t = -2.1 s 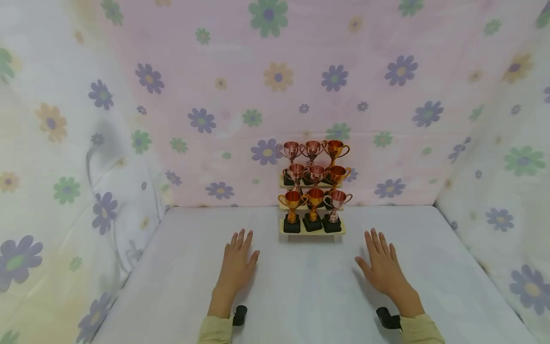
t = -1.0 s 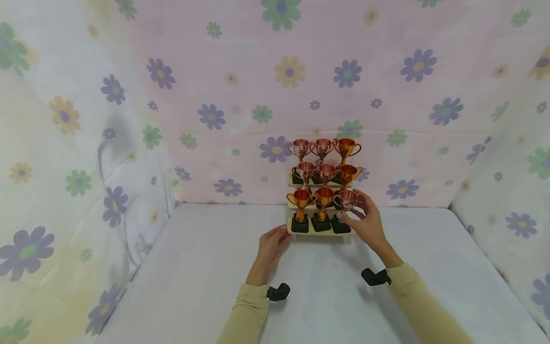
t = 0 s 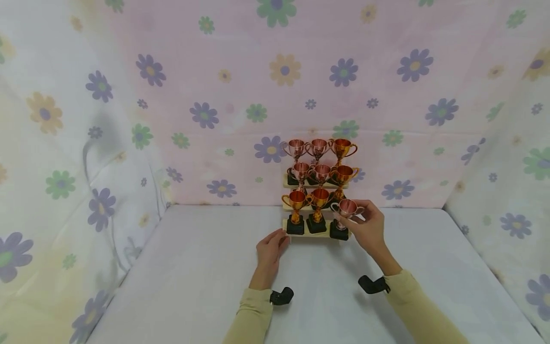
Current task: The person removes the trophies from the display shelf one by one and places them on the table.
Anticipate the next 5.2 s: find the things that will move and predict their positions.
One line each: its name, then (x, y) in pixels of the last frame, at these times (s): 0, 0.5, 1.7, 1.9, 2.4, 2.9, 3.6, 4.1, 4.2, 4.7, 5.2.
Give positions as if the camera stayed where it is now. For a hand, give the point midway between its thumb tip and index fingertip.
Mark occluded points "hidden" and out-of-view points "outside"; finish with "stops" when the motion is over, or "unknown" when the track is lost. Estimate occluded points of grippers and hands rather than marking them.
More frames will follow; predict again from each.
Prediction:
rose-copper trophy with black base: (343, 218) (366, 229) (366, 201) (364, 199) stops
right hand: (338, 210) (361, 221) (362, 192) (360, 189) (357, 190) (354, 206) (337, 227) (323, 202) (321, 200) (316, 197) (324, 202)

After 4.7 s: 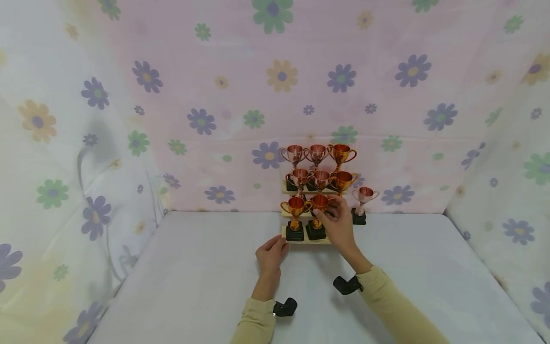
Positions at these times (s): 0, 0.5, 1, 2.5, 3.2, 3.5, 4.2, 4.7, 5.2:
gold trophy with black base: (318, 216) (326, 220) (342, 228) (392, 231) (388, 211) stops
right hand: (315, 202) (323, 208) (340, 217) (393, 220) (386, 200) (385, 198) (384, 198) (391, 218) (377, 258)

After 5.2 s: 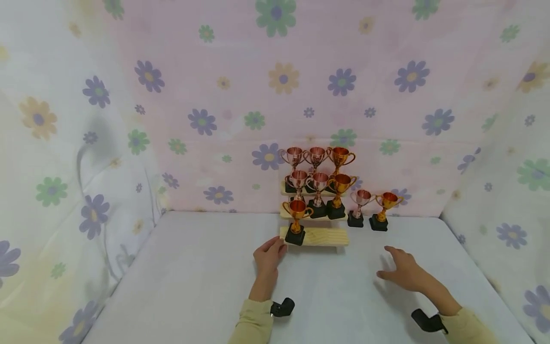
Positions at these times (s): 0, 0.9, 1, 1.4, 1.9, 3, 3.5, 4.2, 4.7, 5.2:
gold trophy with black base: (297, 221) (297, 221) (297, 221) (297, 221) (295, 221) (321, 236) (343, 246) (392, 242) (412, 229) (413, 218)
right hand: (374, 260) (311, 223) (309, 222) (301, 212) (290, 209) (318, 227) (343, 238) (392, 235) (410, 220) (412, 207)

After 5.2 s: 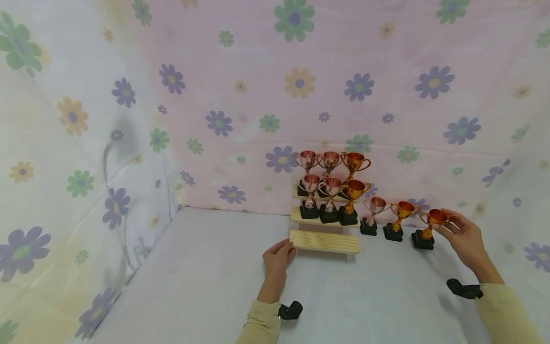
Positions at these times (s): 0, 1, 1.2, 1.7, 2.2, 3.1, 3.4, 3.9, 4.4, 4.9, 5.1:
gold trophy with black base: (352, 202) (352, 202) (352, 202) (352, 202) (352, 202) (352, 202) (352, 202) (352, 202) (351, 201) (356, 204) (363, 210)
right hand: (429, 217) (425, 215) (426, 217) (426, 217) (433, 241) (383, 236) (372, 215) (361, 193) (349, 187) (352, 193) (360, 199)

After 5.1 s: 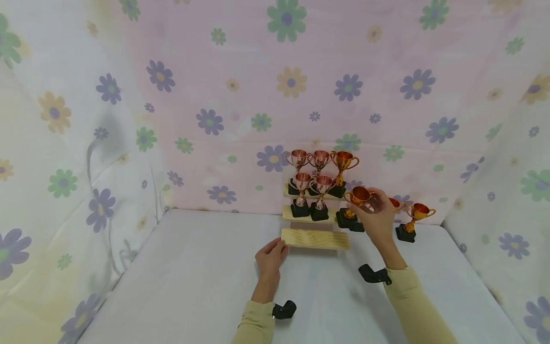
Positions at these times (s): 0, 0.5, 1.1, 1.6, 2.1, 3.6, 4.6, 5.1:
gold trophy with black base: (353, 206) (367, 223) (372, 233) (366, 228) (364, 226) (367, 220) stops
right hand: (350, 196) (366, 216) (369, 226) (364, 221) (362, 219) (357, 231) (321, 181) (316, 183)

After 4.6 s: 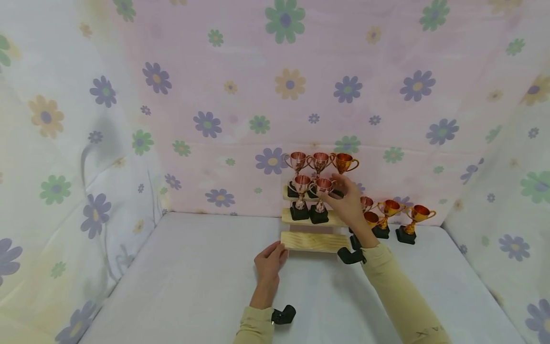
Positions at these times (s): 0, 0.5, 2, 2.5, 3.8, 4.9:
rose-copper trophy with black base: (321, 200) (321, 200) (335, 233) (363, 259) (395, 239) (392, 234)
right hand: (320, 184) (315, 185) (332, 227) (362, 251) (394, 229) (391, 223)

